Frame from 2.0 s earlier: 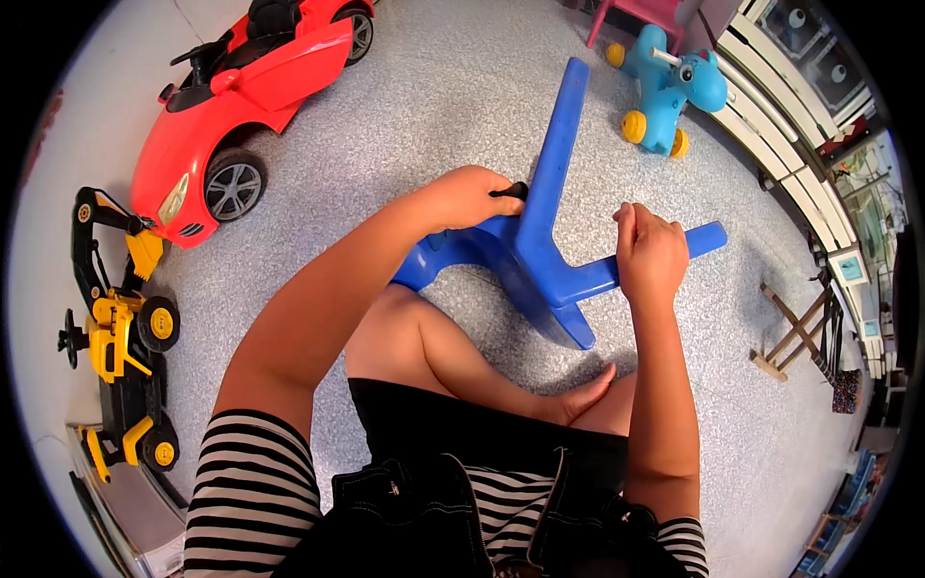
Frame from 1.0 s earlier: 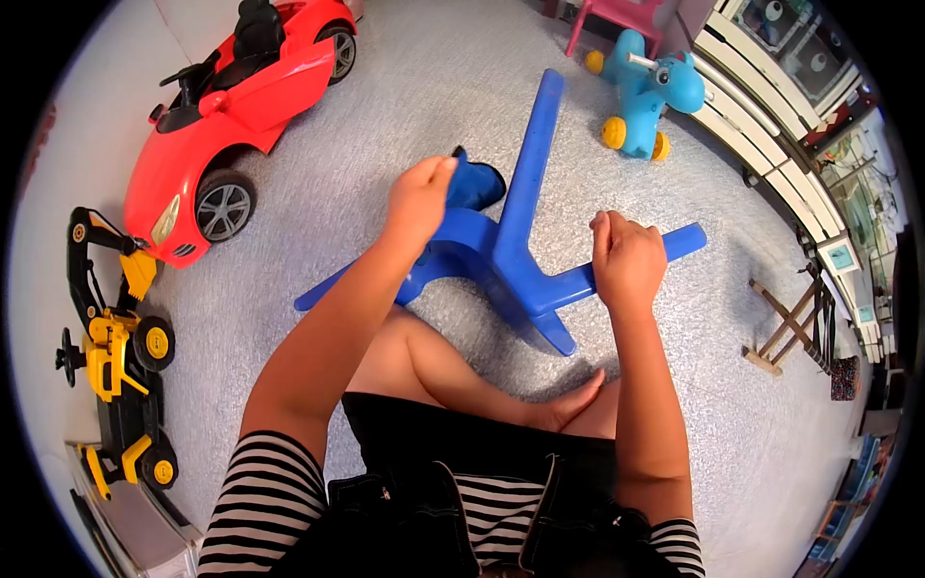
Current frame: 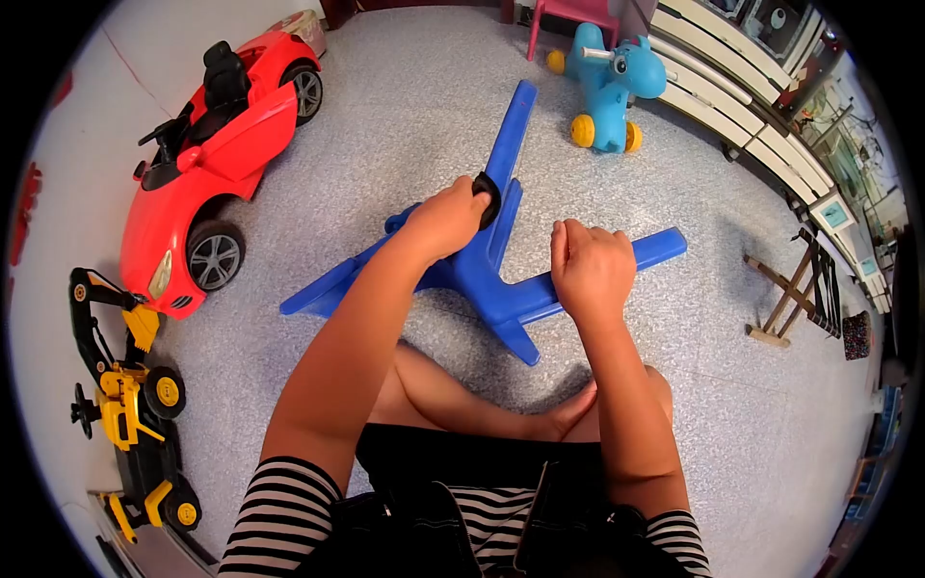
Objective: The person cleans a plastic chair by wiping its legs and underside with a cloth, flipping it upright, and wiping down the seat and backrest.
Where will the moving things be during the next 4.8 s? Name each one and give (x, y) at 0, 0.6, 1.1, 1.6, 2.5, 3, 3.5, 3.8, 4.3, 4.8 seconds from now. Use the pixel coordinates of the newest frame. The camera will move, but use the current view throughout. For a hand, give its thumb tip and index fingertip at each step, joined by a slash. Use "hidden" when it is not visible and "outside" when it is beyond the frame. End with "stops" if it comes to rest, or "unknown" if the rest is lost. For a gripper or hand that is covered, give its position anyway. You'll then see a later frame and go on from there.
blue cloth with black trim: (487, 199) (480, 189) (453, 190) (443, 254) (450, 251) (434, 228) (461, 233) (440, 208) (472, 218) (472, 225)
left hand: (477, 192)/(461, 194) (474, 201)/(456, 202) (452, 183)/(449, 201) (439, 270)/(445, 245) (442, 264)/(451, 243) (434, 244)/(436, 246) (448, 247)/(447, 245) (432, 226)/(430, 234) (478, 241)/(453, 230) (483, 251)/(453, 232)

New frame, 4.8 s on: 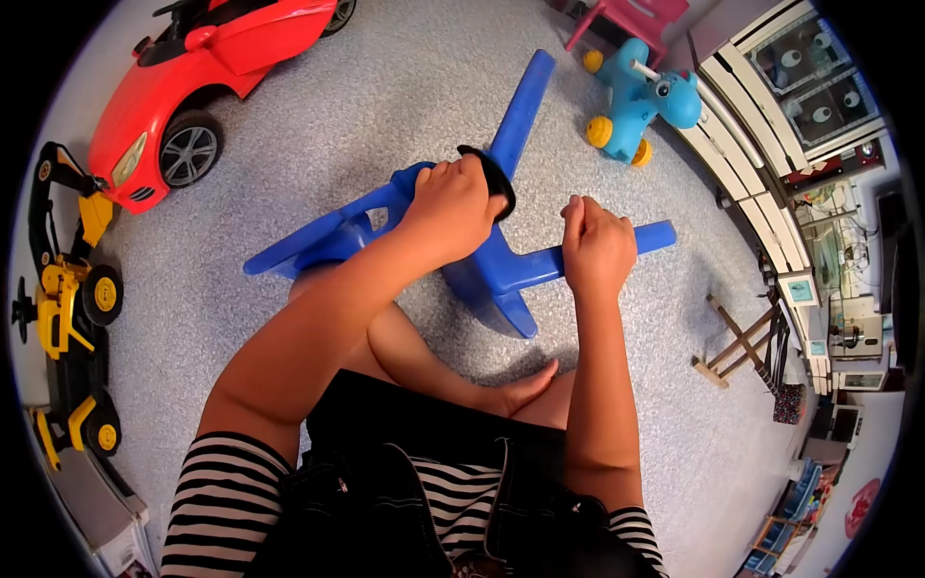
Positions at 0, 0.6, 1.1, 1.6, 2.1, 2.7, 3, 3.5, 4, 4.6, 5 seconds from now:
blue plastic chair: (486, 256) (483, 252) (482, 255) (479, 256) (480, 256) (478, 248) (480, 243) (473, 240) (544, 124) (473, 234) (462, 242)
blue cloth with black trim: (496, 181) (494, 174) (492, 185) (482, 188) (474, 190) (494, 173) (498, 159) (406, 82) (734, 308) (502, 288) (492, 270)
left hand: (499, 210)/(472, 181) (498, 197)/(469, 172) (491, 219)/(466, 181) (483, 229)/(464, 178) (474, 228)/(461, 170) (498, 205)/(475, 160) (506, 174)/(476, 156) (390, 3)/(397, 13) (685, 340)/(681, 288) (469, 164)/(449, 179) (467, 163)/(447, 179)
right hand: (573, 198)/(575, 223) (574, 199)/(575, 224) (574, 202)/(576, 228) (573, 201)/(576, 228) (574, 203)/(576, 230) (574, 203)/(576, 229) (573, 202)/(575, 227) (571, 202)/(574, 225) (635, 273)/(694, 222) (488, 292)/(517, 258) (478, 226)/(515, 217)

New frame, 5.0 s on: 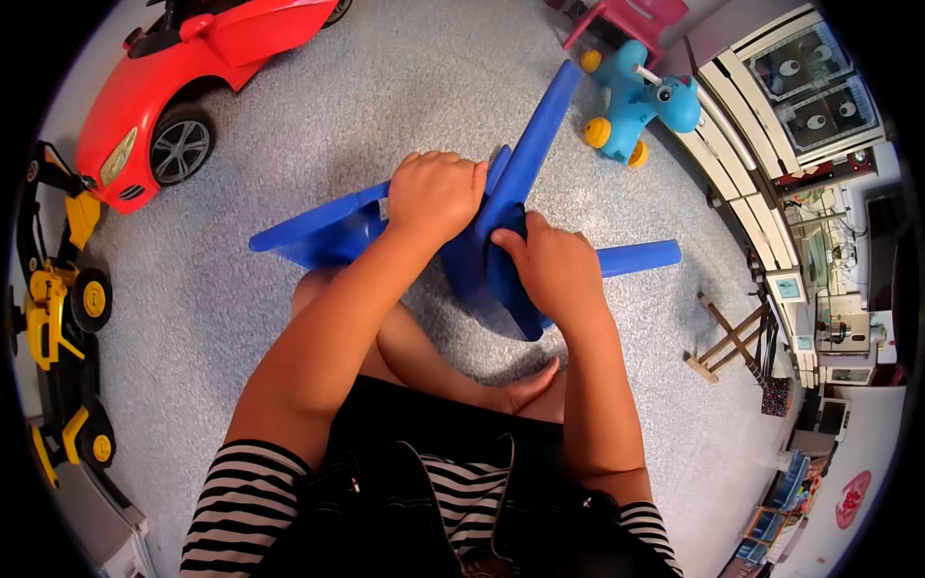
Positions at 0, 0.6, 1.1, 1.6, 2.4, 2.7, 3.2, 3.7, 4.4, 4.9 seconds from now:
blue plastic chair: (476, 246) (470, 247) (477, 249) (479, 248) (470, 233) (471, 236) (482, 244) (485, 250) (492, 259) (491, 261)
blue cloth with black trim: (509, 275) (505, 275) (521, 287) (519, 286) (498, 249) (510, 283) (587, 289) (585, 314) (552, 286) (537, 285)
left hand: (483, 166)/(460, 181) (481, 166)/(459, 179) (482, 165)/(456, 183) (484, 165)/(463, 182) (479, 163)/(454, 180) (472, 163)/(448, 180) (501, 147)/(473, 139) (524, 175)/(484, 181) stops
right hand: (496, 232)/(531, 222) (486, 242)/(523, 223) (502, 262)/(523, 229) (503, 259)/(523, 230) (492, 230)/(525, 237) (508, 269)/(522, 242) (577, 289)/(600, 260) (524, 298)/(535, 285) (561, 287)/(577, 276) (542, 282)/(560, 275)

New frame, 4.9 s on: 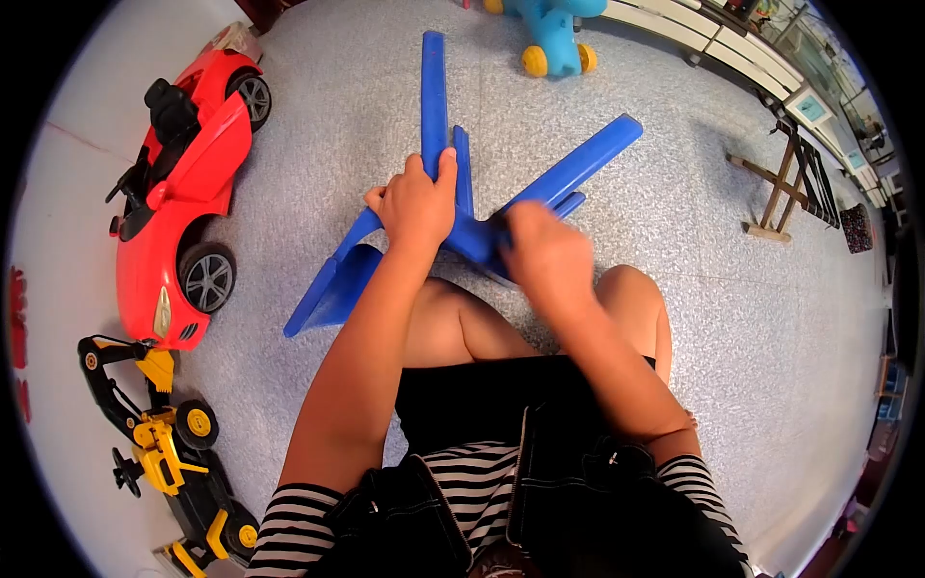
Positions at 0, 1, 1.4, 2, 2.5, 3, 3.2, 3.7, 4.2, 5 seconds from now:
blue cloth with black trim: (502, 243) (486, 252) (473, 250) (494, 250) (555, 244) (499, 216) (503, 219) (591, 231) (536, 214) (500, 243)
right hand: (508, 236)/(515, 223) (487, 252)/(491, 242) (483, 252)/(486, 245) (501, 247)/(503, 239) (480, 262)/(484, 262) (503, 224)/(509, 218) (509, 219)/(518, 221) (509, 237)/(513, 238) (534, 209)/(542, 201) (504, 250)/(510, 238)

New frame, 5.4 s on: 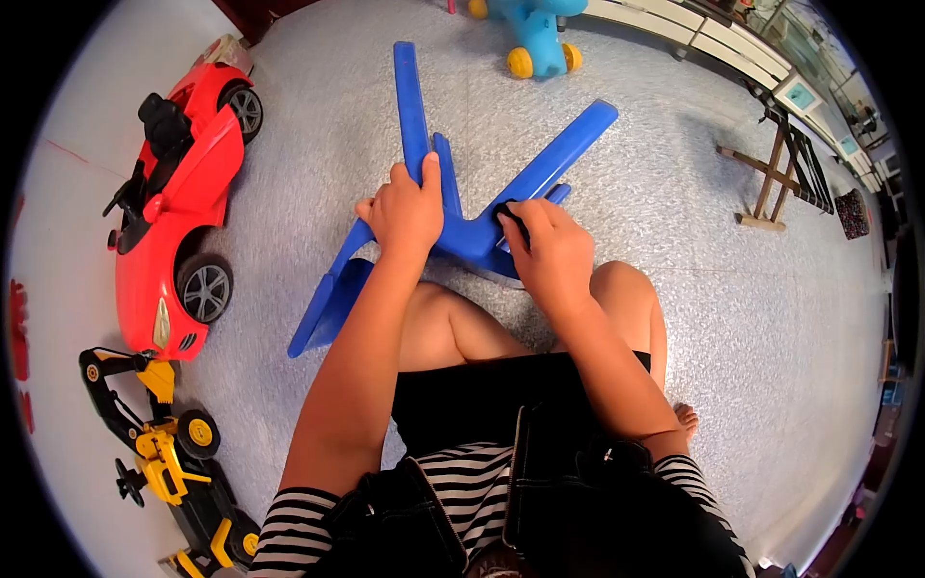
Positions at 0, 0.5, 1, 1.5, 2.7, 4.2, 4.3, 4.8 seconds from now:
blue plastic chair: (461, 238) (457, 236) (456, 235) (445, 248) (444, 238) (444, 249) stops
blue cloth with black trim: (507, 223) (472, 253) (512, 217) (488, 254) (464, 253) (421, 201) (425, 208) (423, 210)
left hand: (431, 160)/(410, 182) (433, 159)/(411, 183) (418, 163)/(411, 182) (413, 204)/(408, 237) (400, 200)/(400, 226) (403, 210)/(402, 225) stops
right hand: (507, 220)/(514, 211) (483, 253)/(487, 243) (509, 209)/(520, 206) (494, 253)/(499, 244) (469, 253)/(476, 248) (413, 200)/(418, 191) (416, 210)/(421, 200) (415, 211)/(422, 201)

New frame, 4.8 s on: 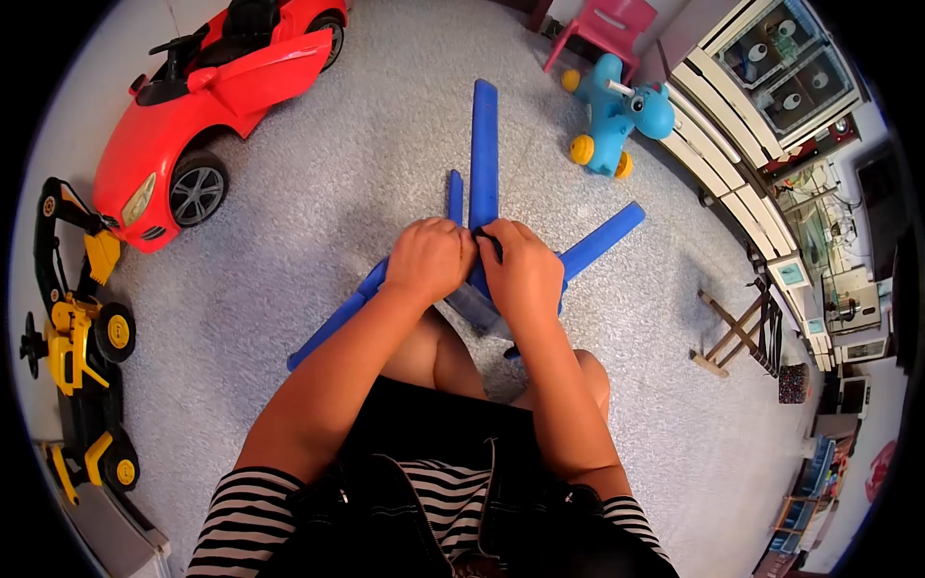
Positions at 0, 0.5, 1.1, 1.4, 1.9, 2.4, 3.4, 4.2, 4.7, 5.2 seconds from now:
blue plastic chair: (478, 282) (478, 282) (480, 283) (488, 280) (489, 278) (489, 275) (489, 277) (480, 220) (475, 272) (487, 264)
blue cloth with black trim: (490, 243) (489, 243) (491, 237) (565, 277) (571, 261) (568, 262) (573, 260) (568, 272) (597, 292) (550, 284)
left hand: (467, 235)/(453, 245) (465, 235)/(452, 247) (468, 234)/(453, 247) (466, 234)/(454, 245) (467, 235)/(452, 247) (467, 237)/(453, 246) (469, 243)/(456, 250) (466, 235)/(450, 250) (460, 228)/(445, 237) (544, 289)/(546, 263)
right hand: (484, 240)/(491, 234) (481, 241)/(494, 239) (486, 232)/(495, 227) (487, 178)/(496, 177) (487, 154)/(496, 154) (483, 168)/(494, 168) (479, 177)/(490, 178) (480, 238)/(493, 238) (641, 255)/(637, 253) (550, 285)/(557, 283)

